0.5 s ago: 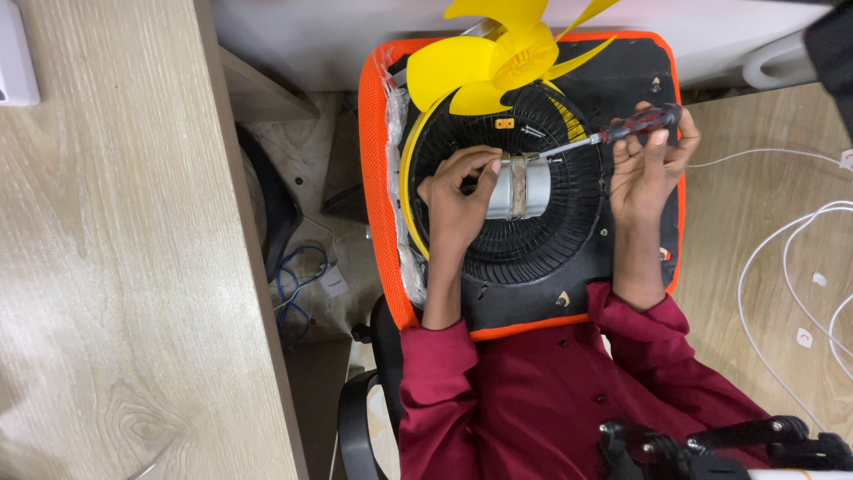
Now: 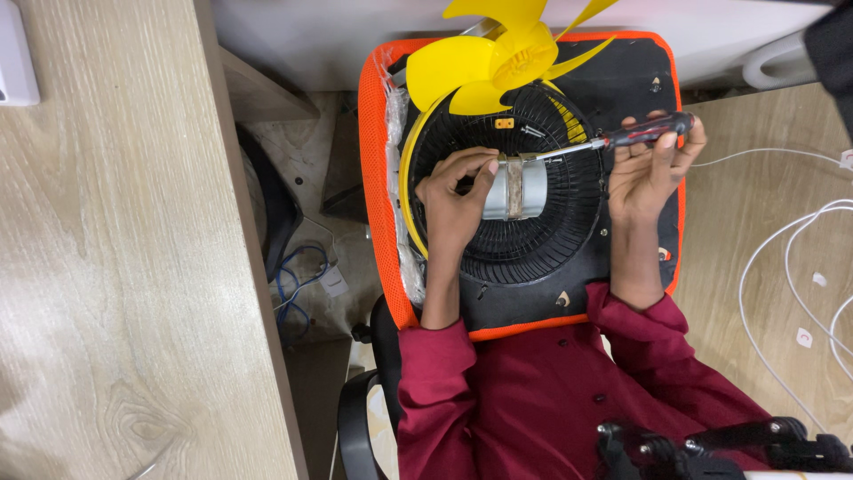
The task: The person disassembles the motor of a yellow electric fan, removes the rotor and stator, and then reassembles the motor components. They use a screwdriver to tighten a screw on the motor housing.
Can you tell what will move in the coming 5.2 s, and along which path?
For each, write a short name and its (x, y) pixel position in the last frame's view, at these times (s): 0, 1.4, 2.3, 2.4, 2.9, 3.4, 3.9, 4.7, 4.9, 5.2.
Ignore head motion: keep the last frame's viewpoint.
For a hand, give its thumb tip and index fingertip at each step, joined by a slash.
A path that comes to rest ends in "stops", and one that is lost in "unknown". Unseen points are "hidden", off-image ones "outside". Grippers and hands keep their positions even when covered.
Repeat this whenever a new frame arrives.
silver fan motor: (514, 189) (530, 185) stops
left hand: (494, 167)/(494, 157) (501, 178)/(506, 160) (507, 165)/(509, 155) (505, 166)/(508, 156) (519, 183)/(504, 159) (521, 183)/(508, 158) (528, 189)/(507, 156) (507, 172)/(508, 159) (504, 167)/(496, 158) (507, 162)/(503, 157)

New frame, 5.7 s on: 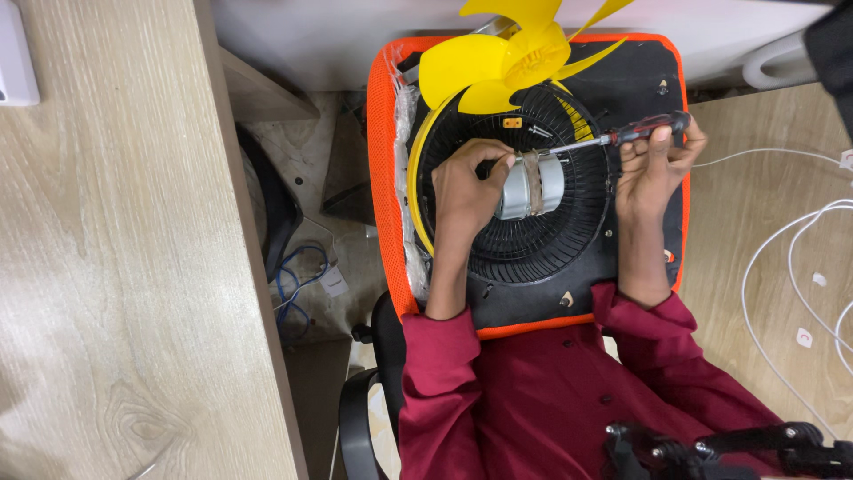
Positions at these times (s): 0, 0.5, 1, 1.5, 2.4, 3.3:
right hand: (666, 127)/(686, 116) (658, 132)/(691, 108) (682, 131)/(705, 110) (668, 138)/(696, 107) (670, 129)/(695, 112) (662, 114)/(705, 88)

